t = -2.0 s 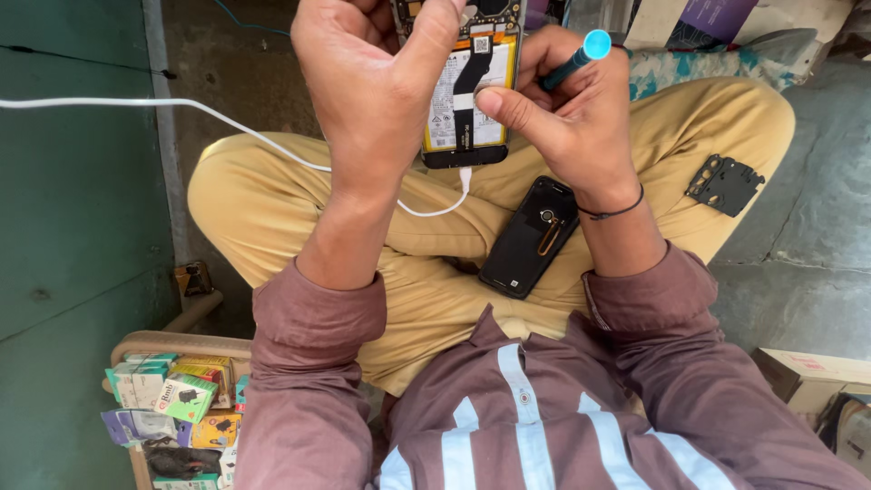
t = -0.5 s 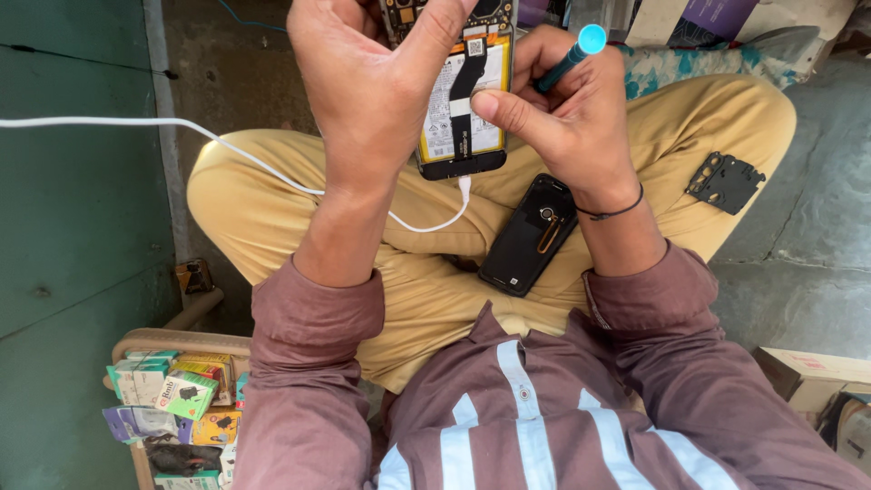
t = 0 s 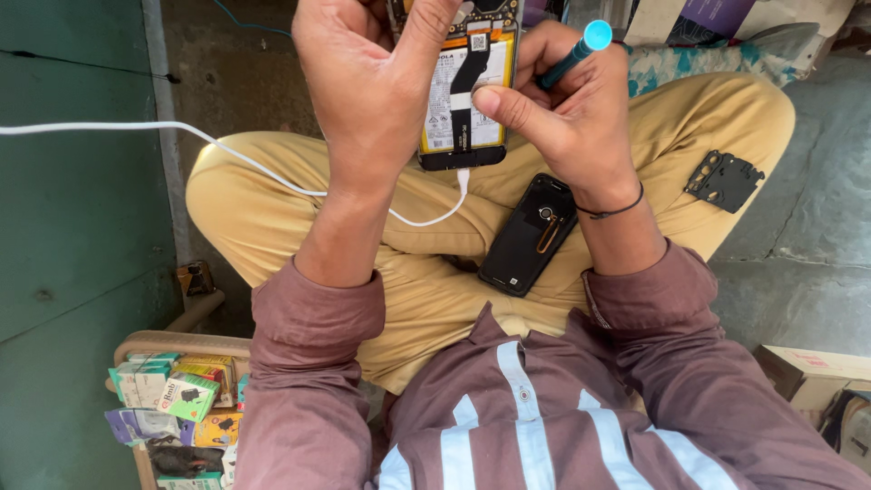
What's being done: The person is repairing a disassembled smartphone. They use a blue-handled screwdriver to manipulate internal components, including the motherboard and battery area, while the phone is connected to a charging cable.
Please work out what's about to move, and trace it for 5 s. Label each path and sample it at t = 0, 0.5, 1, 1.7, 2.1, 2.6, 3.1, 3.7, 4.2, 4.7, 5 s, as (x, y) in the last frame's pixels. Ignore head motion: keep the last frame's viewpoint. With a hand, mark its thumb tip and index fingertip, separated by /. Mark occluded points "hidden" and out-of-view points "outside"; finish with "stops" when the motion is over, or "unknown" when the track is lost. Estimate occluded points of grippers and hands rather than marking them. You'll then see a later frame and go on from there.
opened smartphone with exposed battery: (460, 68) (471, 62) (467, 65) (476, 82) (496, 95) (501, 107) (511, 122) (517, 125) (515, 121) stops
blue-handled screwdriver: (573, 57) (590, 50) (647, 25) (785, 19) (736, 41) (692, 37) (655, 34) (657, 37) (652, 38) (648, 41) (626, 40)
phone motherboard: (476, 11) (469, 10) (466, 8) (481, 22) (516, 41) (530, 54) (550, 72) (555, 79) (553, 73) (534, 77) (544, 71)
white charging cable: (238, 155) (239, 157) (238, 156) (243, 171) (248, 172) (258, 172) stops
left hand: outside/(434, 13) outside outside/(495, 2) outside/(521, 20) (426, 1)/(545, 51) (455, 4)/(555, 64) (488, 29)/(570, 72) (492, 28)/(575, 75) (489, 23)/(570, 81) (478, 5)/(562, 57) (481, 10)/(565, 65)
right hand: (480, 94)/(510, 95) (492, 87)/(515, 83) (589, 34)/(568, 44) outside (653, 31)/(697, 14) (678, 22)/(705, 27) (697, 42)/(700, 40) (696, 35)/(678, 34) (685, 39)/(690, 26) (675, 34)/(662, 39) (687, 25)/(665, 32)

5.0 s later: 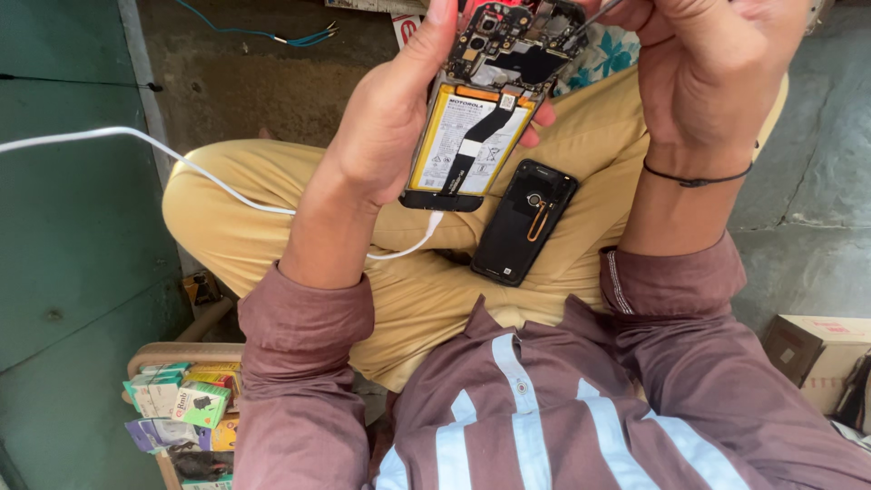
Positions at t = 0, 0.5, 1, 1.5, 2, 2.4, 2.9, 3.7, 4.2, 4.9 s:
opened smartphone with exposed battery: (482, 105) (476, 106) (477, 107) (481, 113) (488, 93) (495, 93) (476, 105) (466, 96) (462, 93) (465, 89)
blue-handled screwdriver: (604, 10) (607, 7) (620, 6) (639, 13) (757, 45) (718, 153) (698, 55) (526, 68) (523, 74) (582, 120)
phone motherboard: (516, 52) (510, 52) (512, 59) (518, 80) (526, 106) (525, 131) (521, 60) (471, 32) stops
white charging cable: (218, 184) (216, 181) (216, 182) (216, 187) (213, 187) (205, 186) (211, 182) (221, 220) stops
left hand: outside/(536, 44) outside/(531, 28) (454, 13)/(533, 46) (457, 56)/(535, 67) (455, 115)/(534, 81) (463, 150)/(531, 77) (441, 36)/(530, 47) outside/(490, 11) outside/(481, 10) outside/(492, 18)
right hand: outside outside/(639, 6) (670, 0)/(647, 13) outside/(721, 1) (633, 124)/(658, 45) (560, 145)/(601, 106) (553, 79)/(604, 29) (527, 80)/(513, 33) (496, 73)/(501, 28) (543, 56)/(533, 28)

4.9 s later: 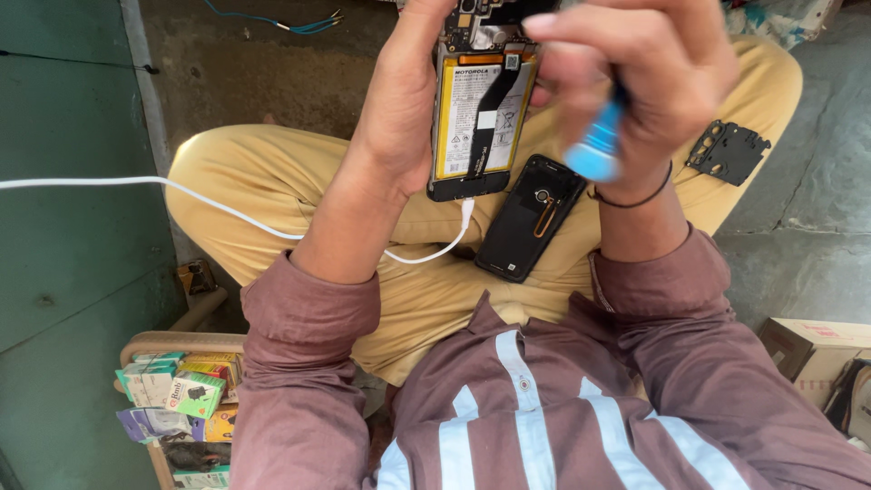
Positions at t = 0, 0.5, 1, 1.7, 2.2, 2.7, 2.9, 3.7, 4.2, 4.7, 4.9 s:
opened smartphone with exposed battery: (485, 84) (485, 78) (483, 81) (478, 83) (486, 82) (486, 79) (484, 79) (502, 76) (519, 80) (529, 111) (540, 124)
blue-handled screwdriver: (608, 120) (652, 83) (597, 94) (587, 109) (622, 63) (601, 99) (606, 97) (707, 38) (682, 24) (640, 29) (626, 30)
phone motherboard: (493, 20) (483, 18) (494, 15) (497, 16) (505, 16) (503, 14) (503, 15) (514, 22) (532, 23) (563, 46) (584, 67)
white charging cable: (231, 211) (233, 210) (233, 197) (233, 197) (233, 195) (233, 192) (233, 193) (236, 203) stops
left hand: outside/(517, 13) outside/(521, 15) outside outside outside outside outside outside/(536, 12) (538, 70)/(535, 3) (550, 94)/(563, 34) (566, 115)/(583, 59)
right hand: (573, 53)/(563, 24) (653, 55)/(601, 36) (650, 119)/(576, 128) (645, 140)/(563, 148) (707, 40)/(597, 101) (670, 129)/(571, 142) (680, 121)/(578, 136) (613, 16)/outside (619, 9)/(652, 18) (729, 14)/(744, 33) (689, 16)/(710, 44)

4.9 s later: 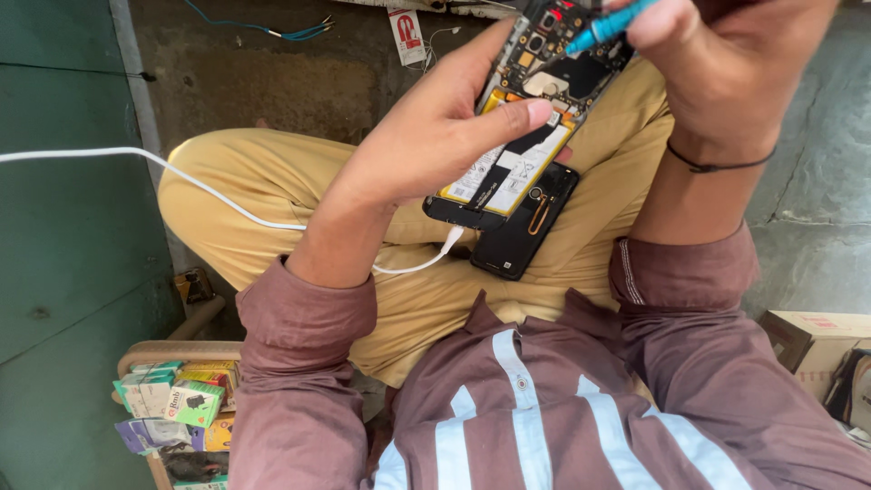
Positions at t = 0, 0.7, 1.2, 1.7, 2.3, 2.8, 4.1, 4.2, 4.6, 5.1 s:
opened smartphone with exposed battery: (524, 120) (529, 133) (529, 134) (525, 137) (525, 137) (522, 136) (506, 103) (502, 97) (495, 86) (499, 88)
blue-handled screwdriver: (610, 26) (576, 29) (575, 23) (570, 28) (568, 30) (563, 29) hidden hidden hidden hidden
phone motherboard: (565, 63) (571, 90) (571, 89) (567, 95) (567, 95) (564, 92) (540, 43) (536, 34) (523, 28) (524, 29)
left hand: (548, 111)/(565, 54) (556, 132)/(572, 77) (554, 135)/(575, 79) (552, 139)/(569, 88) (554, 137)/(565, 98) (553, 137)/(562, 98) (490, 34)/(537, 29) (479, 26)/(528, 24) (476, 26)/(520, 22) (485, 39)/(524, 8)
right hand: (670, 10)/(692, 38) (614, 15)/(626, 31) outside/(624, 5) (604, 4)/outside (599, 5)/outside (593, 3)/outside unknown

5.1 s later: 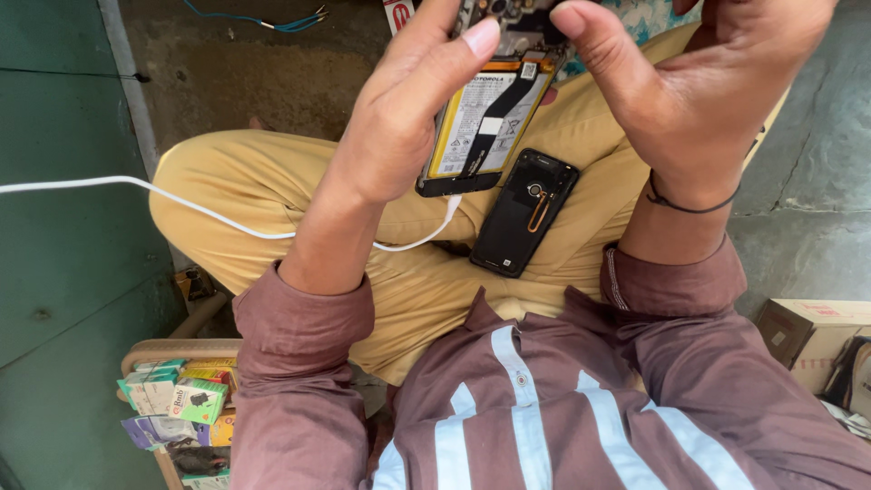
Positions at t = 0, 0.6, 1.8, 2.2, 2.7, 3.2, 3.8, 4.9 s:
opened smartphone with exposed battery: (493, 84) (498, 88) (484, 81) (480, 67) (479, 73) stops
blue-handled screwdriver: hidden hidden (655, 147) (601, 189) stops
phone motherboard: (517, 22) (520, 25) (500, 75) (491, 92) (498, 94) stops
left hand: (477, 34)/outside (459, 30)/(515, 8) (426, 0)/(486, 21) (420, 14)/outside (428, 35)/(465, 3) (427, 39)/(468, 3) (446, 80)/(474, 2) (452, 82)/(481, 10)
right hand: (599, 57)/(649, 12) (604, 48)/(658, 33) (557, 87)/(581, 75) (531, 124)/(532, 139) (529, 127)/(540, 139) (534, 125)/(547, 138) (533, 124)/(546, 137) (524, 132)/(545, 134)

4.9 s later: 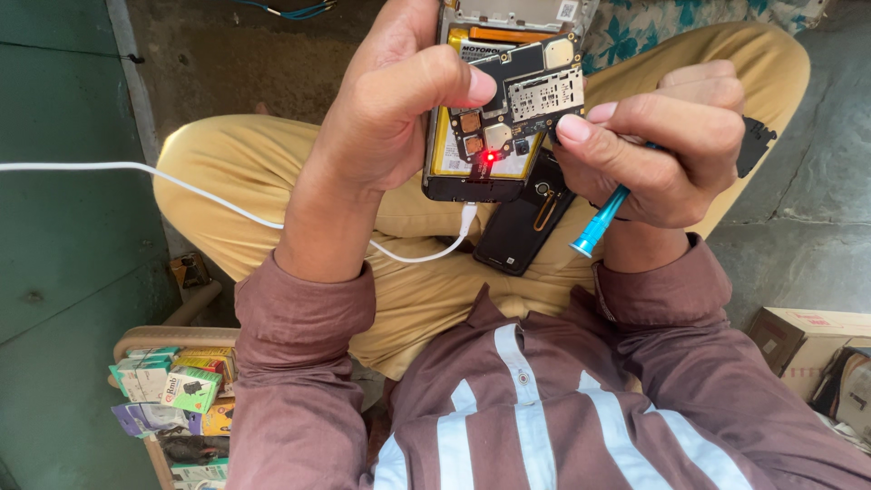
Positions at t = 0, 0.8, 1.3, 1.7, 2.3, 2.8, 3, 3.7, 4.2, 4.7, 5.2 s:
opened smartphone with exposed battery: (501, 73) (501, 74) (501, 74) (501, 73) (497, 73) (499, 71) (499, 70) (499, 78) (507, 81) (520, 87) (520, 87)
blue-handled screwdriver: (618, 199) (612, 200) (610, 201) (608, 201) (607, 200) (610, 199) (609, 199) (673, 160) (681, 155) (697, 140) (709, 120)
phone motherboard: (517, 94) (514, 94) (514, 94) (513, 94) (511, 93) (514, 92) (514, 92) (550, 77) (564, 49) (568, 71) (575, 34)
left hand: (472, 79)/(503, 8) (470, 80)/(503, 3) (471, 79)/(505, 7) (469, 79)/(506, 4) (462, 81)/(521, 24) (439, 11)/(484, 24) (440, 6)/(473, 28) outside/(511, 11) outside/(535, 34) outside/(542, 25) outside/(545, 8)
right hand: (541, 133)/(563, 136) (538, 131)/(559, 138) (536, 133)/(558, 140) (535, 134)/(556, 141) (531, 135)/(553, 140) (537, 135)/(558, 138) (540, 137)/(558, 139) (588, 88)/(638, 69) (606, 70)/(670, 34) (611, 55)/(673, 30) (618, 52)/(679, 20)

